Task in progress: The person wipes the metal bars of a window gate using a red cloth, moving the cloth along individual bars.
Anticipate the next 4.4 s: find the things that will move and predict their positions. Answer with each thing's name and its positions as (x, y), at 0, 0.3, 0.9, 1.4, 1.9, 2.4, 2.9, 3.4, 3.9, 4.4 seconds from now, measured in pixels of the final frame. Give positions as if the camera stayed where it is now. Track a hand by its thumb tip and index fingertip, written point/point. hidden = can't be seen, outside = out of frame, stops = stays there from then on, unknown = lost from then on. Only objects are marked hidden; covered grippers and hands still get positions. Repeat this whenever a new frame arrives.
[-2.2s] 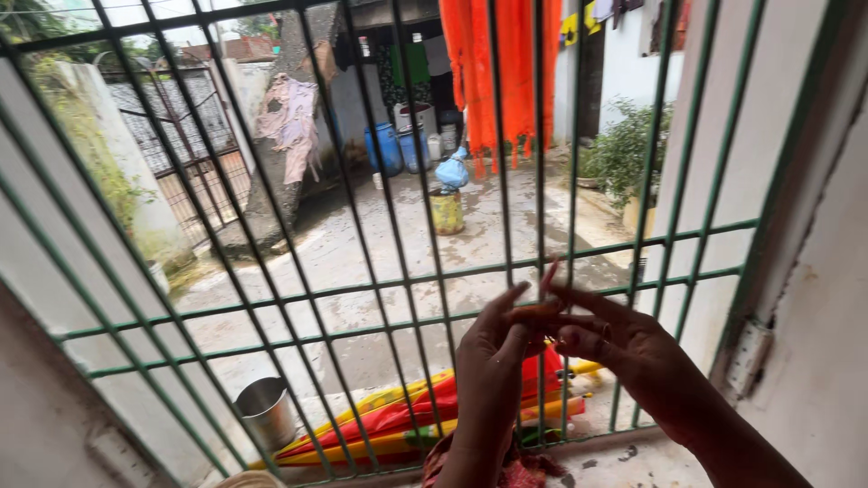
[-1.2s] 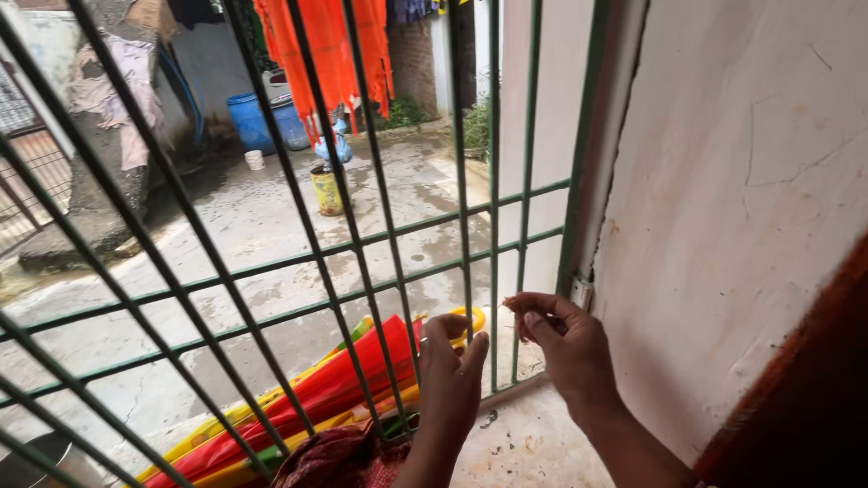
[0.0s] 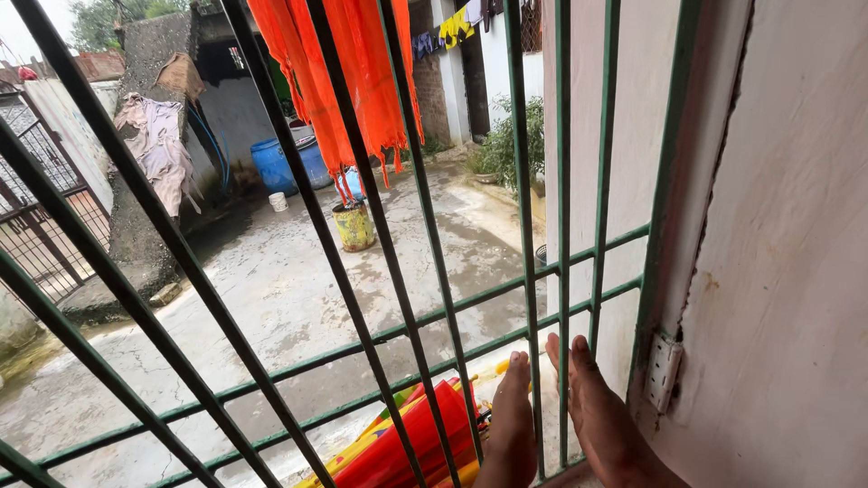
red patterned cloth: outside outside outside outside outside outside (332, 468) outside (239, 211) (336, 265)
left hand: (513, 360)/(531, 362) (511, 381)/(514, 355) outside outside outside outside/(335, 410) outside/(423, 454) (416, 452)/(436, 375) (330, 319)/(305, 238) (350, 345)/(335, 324)
right hand: (585, 341)/(549, 346) (587, 354)/(549, 353) outside outside (411, 321)/(369, 279) outside/(356, 409) (408, 306)/(388, 273) (476, 460)/(453, 386) (324, 193)/(315, 95) (378, 203)/(400, 156)

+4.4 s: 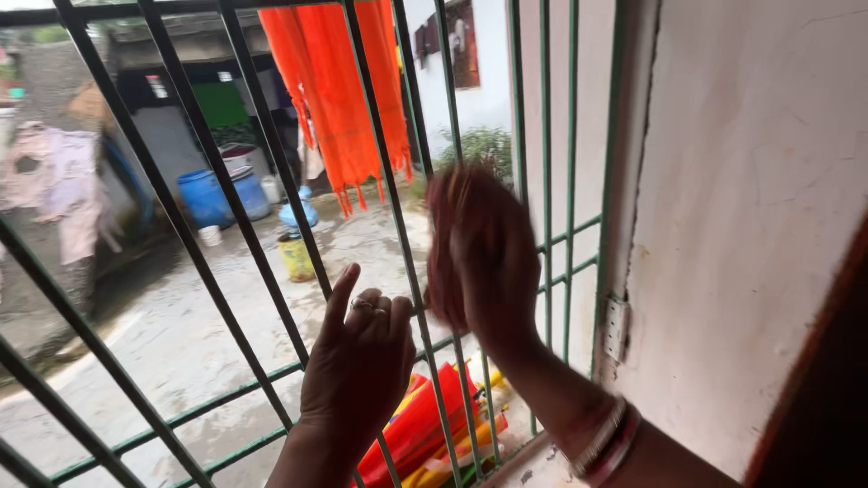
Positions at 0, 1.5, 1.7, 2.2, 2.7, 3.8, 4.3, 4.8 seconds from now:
red patterned cloth: (458, 244) (448, 330) (460, 356) (434, 218) (395, 142) (397, 246) (414, 157) (384, 6)
left hand: (405, 327)/(391, 312) (402, 346)/(402, 316) (398, 331)/(399, 302) (395, 349)/(381, 329) (397, 341)/(391, 315) (315, 245)/(222, 180) (310, 228)/(300, 200) (324, 229)/(305, 196)
right hand: (449, 209)/(459, 177) (430, 338)/(434, 301) (440, 367)/(436, 338) (407, 238)/(427, 183) (398, 98)/(438, 29) (378, 241)/(402, 178) (395, 168)/(416, 112) (351, 16)/outside

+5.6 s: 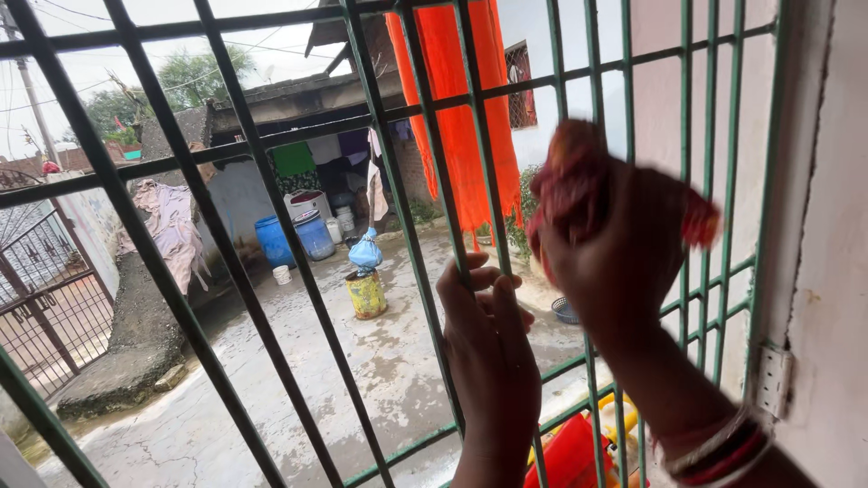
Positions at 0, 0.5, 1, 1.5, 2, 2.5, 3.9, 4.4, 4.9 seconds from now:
red patterned cloth: (583, 190) (624, 341) (647, 259) (640, 145) (632, 189) (633, 135) (643, 311) (624, 119) (633, 150)
left hand: (502, 280)/(482, 257) (512, 285)/(488, 260) (517, 287)/(495, 267) (519, 289)/(495, 265) (515, 292)/(491, 265) (517, 292)/(494, 268) (515, 295)/(489, 266) (517, 299)/(490, 272) (520, 303)/(492, 274)
right hand: (549, 208)/(599, 178) (622, 326)/(668, 288) (633, 232)/(640, 210) (641, 97)/(644, 66) (632, 162)/(639, 145) (646, 78)/(639, 79) (633, 311)/(662, 274) (595, 150)/(659, 93) (600, 165)/(652, 125)

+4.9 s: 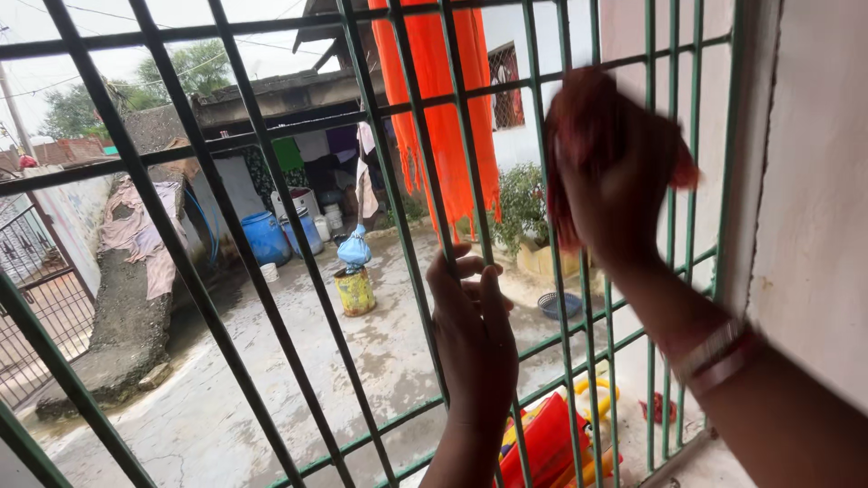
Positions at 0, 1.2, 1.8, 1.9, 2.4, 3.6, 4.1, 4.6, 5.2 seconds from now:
red patterned cloth: (590, 136) (517, 102) (568, 320) (565, 347) (530, 356) (554, 335) (545, 362) (543, 398) (534, 452)
right hand: (562, 149)/(605, 113) (504, 146)/(562, 86) (541, 344)/(558, 313) (546, 362)/(565, 329) (503, 376)/(529, 315) (541, 361)/(524, 318) (519, 377)/(532, 334) (499, 407)/(511, 344) (516, 434)/(519, 374)

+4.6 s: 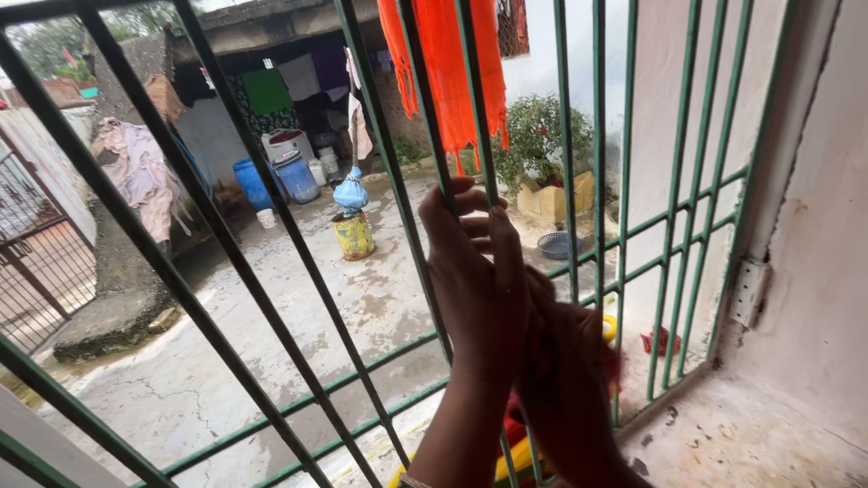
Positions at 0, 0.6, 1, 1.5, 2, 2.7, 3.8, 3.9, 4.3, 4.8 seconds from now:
red patterned cloth: (563, 339) (549, 394) (568, 341) (565, 393) (588, 324) (551, 325) (572, 291) (567, 299) (548, 307) (550, 299)
right hand: (512, 349)/(527, 281) (530, 376)/(533, 314) (568, 361)/(557, 302) (562, 367)/(556, 310) (560, 354)/(582, 317) (519, 352)/(538, 290) (561, 321)/(586, 267) (553, 331)/(579, 280) (539, 348)/(546, 290) (521, 347)/(535, 275)

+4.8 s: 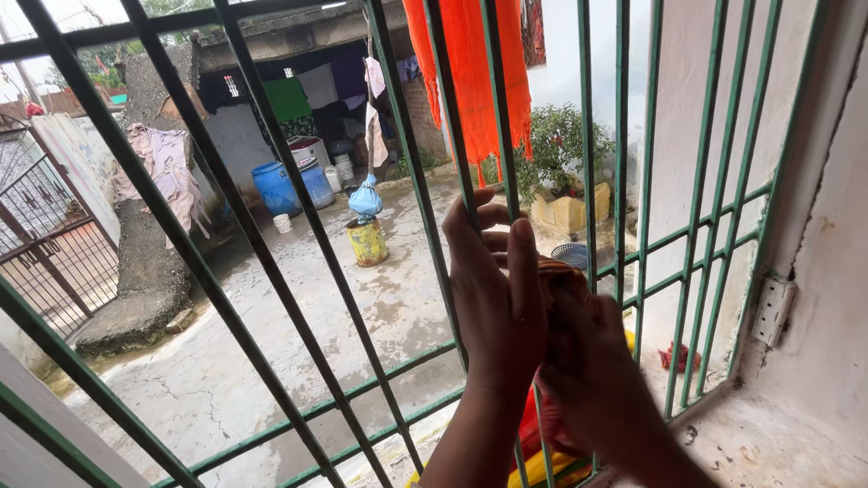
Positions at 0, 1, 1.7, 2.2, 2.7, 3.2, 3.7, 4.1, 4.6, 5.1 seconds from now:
red patterned cloth: (563, 312) (583, 360) (618, 200) (652, 283) (639, 244) (643, 269) (621, 307) (625, 323) (645, 237) (658, 212)
left hand: (518, 224)/(486, 191) (530, 230)/(483, 195) (626, 201)/(559, 150) (593, 188)/(619, 189) (581, 186)/(609, 191) (595, 202)/(614, 195) (598, 192)/(609, 193) (602, 195)/(609, 199) (612, 203)/(602, 193) (613, 203)/(603, 191)
right hand: (533, 360)/(548, 287) (568, 404)/(584, 330) (590, 265)/(636, 200) (673, 264)/(670, 226) (609, 279)/(651, 220) (635, 251)/(620, 250) (603, 310)/(638, 258) (595, 337)/(613, 303) (631, 267)/(658, 219) (664, 209)/(684, 165)

